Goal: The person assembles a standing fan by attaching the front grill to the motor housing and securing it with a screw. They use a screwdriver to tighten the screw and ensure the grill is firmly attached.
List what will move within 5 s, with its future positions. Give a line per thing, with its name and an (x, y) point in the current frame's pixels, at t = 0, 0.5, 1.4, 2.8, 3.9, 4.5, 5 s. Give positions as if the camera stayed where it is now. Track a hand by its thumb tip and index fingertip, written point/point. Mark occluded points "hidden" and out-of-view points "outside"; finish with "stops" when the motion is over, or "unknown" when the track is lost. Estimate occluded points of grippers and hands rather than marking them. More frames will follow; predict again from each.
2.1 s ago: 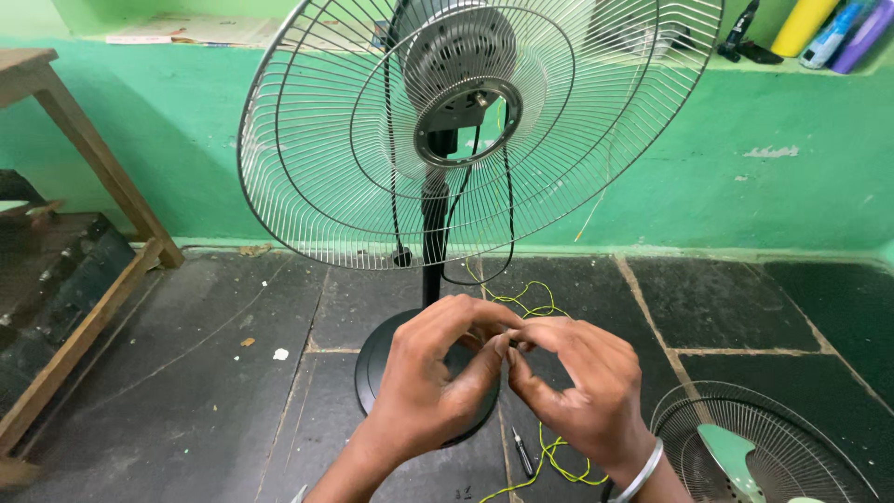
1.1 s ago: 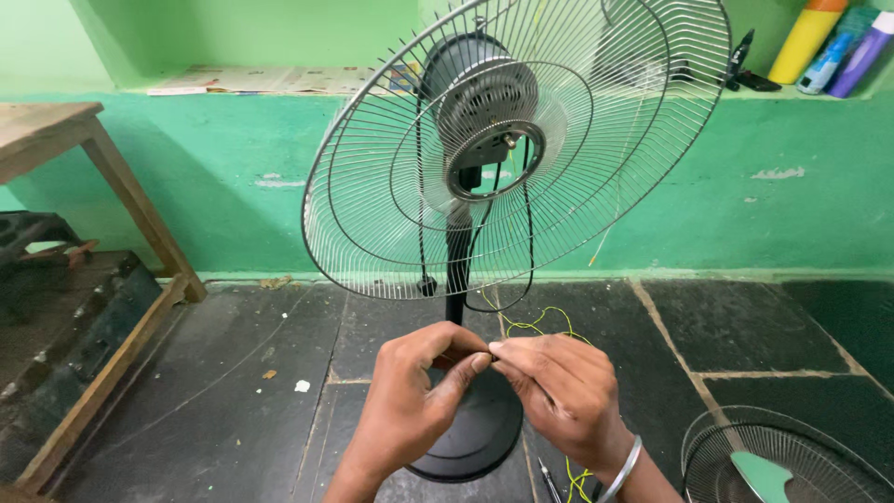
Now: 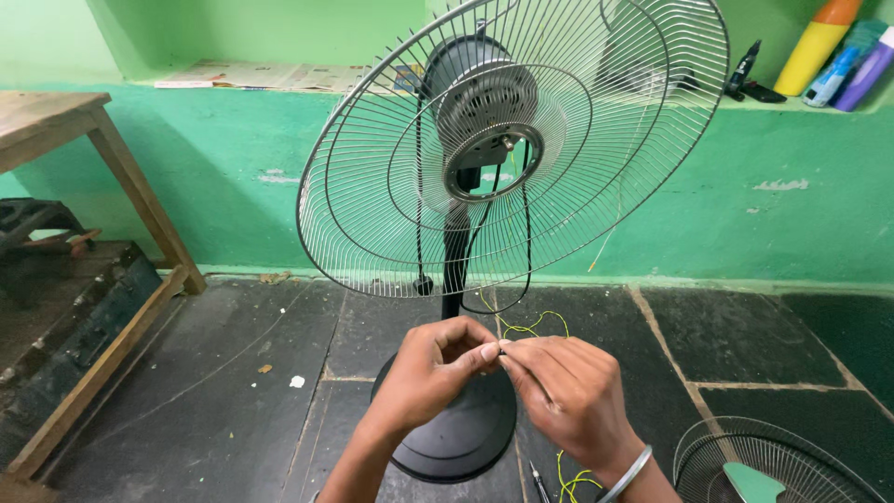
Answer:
round silver wire fan grill: (496, 159) (496, 159) (497, 155) (508, 171) (523, 134) (512, 127) (509, 125)
small metal screw: (501, 349) (567, 303) (629, 290) (606, 280) (575, 270) (580, 270) (565, 281)
left hand: (496, 348)/(495, 351) (335, 261)/(270, 236) (342, 227)/(346, 219) (332, 230)/(366, 223) (316, 216)/(358, 201) (326, 220)/(356, 204) (349, 215)/(370, 210)
right hand: (507, 361)/(509, 350) (572, 312)/(576, 298) (637, 298)/(647, 285) (612, 288)/(618, 281) (582, 277)/(583, 269) (584, 276)/(585, 269) (570, 288)/(572, 281)

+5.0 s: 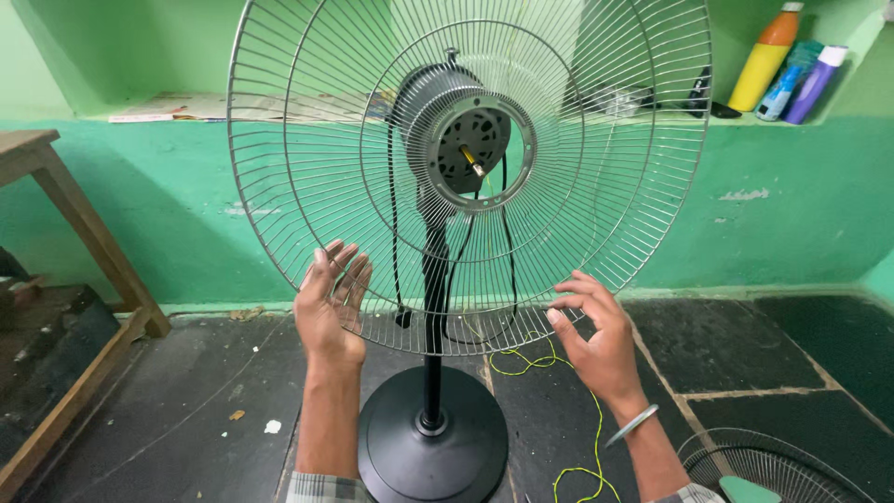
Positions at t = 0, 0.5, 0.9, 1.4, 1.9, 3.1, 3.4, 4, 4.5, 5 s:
round silver wire fan grill: (478, 151) (479, 151) (481, 149) (488, 143) (483, 144) (473, 147) (472, 144) (459, 150) stops
left hand: (314, 253)/(337, 245) (286, 262)/(360, 249) (299, 262)/(355, 252) (325, 256)/(364, 244) (299, 266)/(349, 252) (290, 266)/(335, 252) (280, 259)/(346, 236) (290, 259)/(329, 252) (281, 261)/(333, 251) (298, 264)/(330, 252)
right hand: (553, 314)/(555, 307) (555, 315)/(557, 307) (554, 315)/(555, 309) (553, 316)/(553, 307) (549, 315)/(549, 306) (560, 309)/(560, 303) (557, 310)/(557, 304) (544, 316)/(541, 310) stops

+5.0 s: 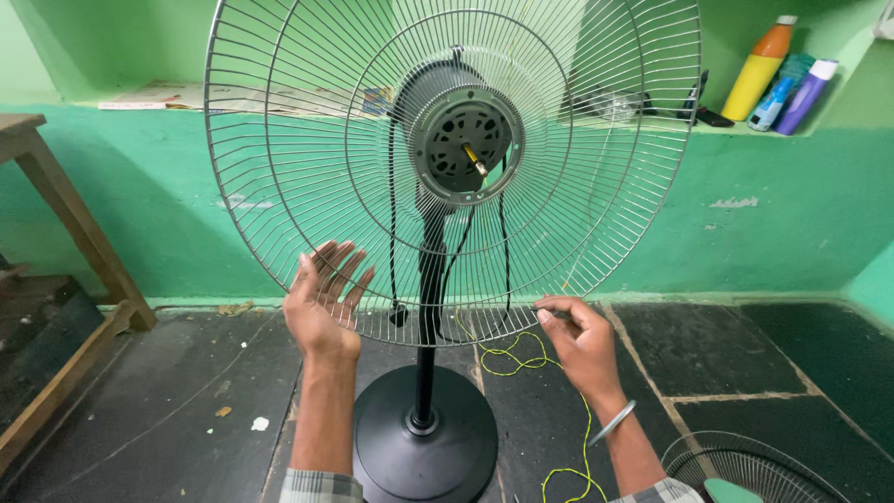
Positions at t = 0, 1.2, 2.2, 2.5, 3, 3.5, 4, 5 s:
small metal screw: (535, 307) (575, 296) (478, 92) (480, 88) (475, 91) stops
left hand: (299, 254)/(332, 244) (314, 264)/(336, 254) (314, 270)/(329, 256) stops
right hand: (544, 315)/(540, 308) (581, 307)/(584, 297) (482, 104)/(486, 90) (482, 99)/(488, 89) (480, 101)/(483, 88) (478, 99)/(482, 86) (476, 99)/(479, 86) (470, 99)/(486, 100)

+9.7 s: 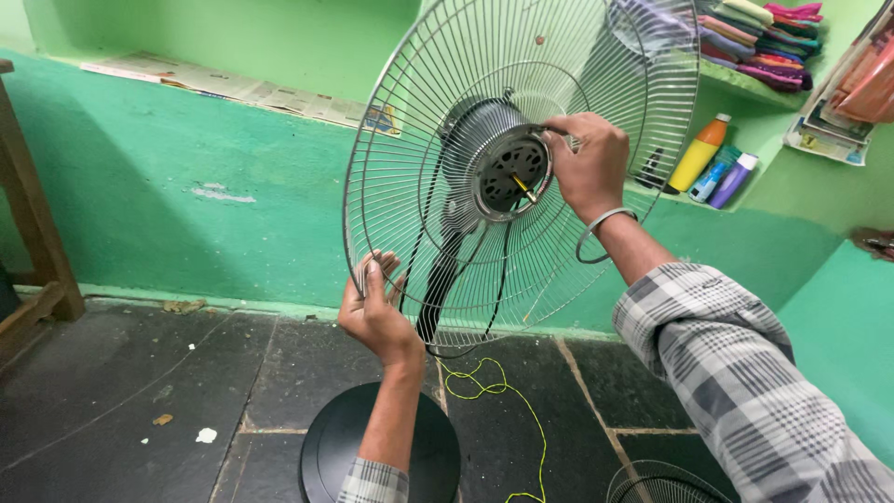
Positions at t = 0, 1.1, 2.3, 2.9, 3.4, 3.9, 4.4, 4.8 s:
right hand: (547, 135)/(548, 124) (541, 139)/(541, 130) (536, 143)/(540, 132) (538, 140)/(540, 133) (531, 142)/(546, 148) (540, 128)/(549, 143) (540, 126)/(534, 151) (540, 136)/(542, 135)

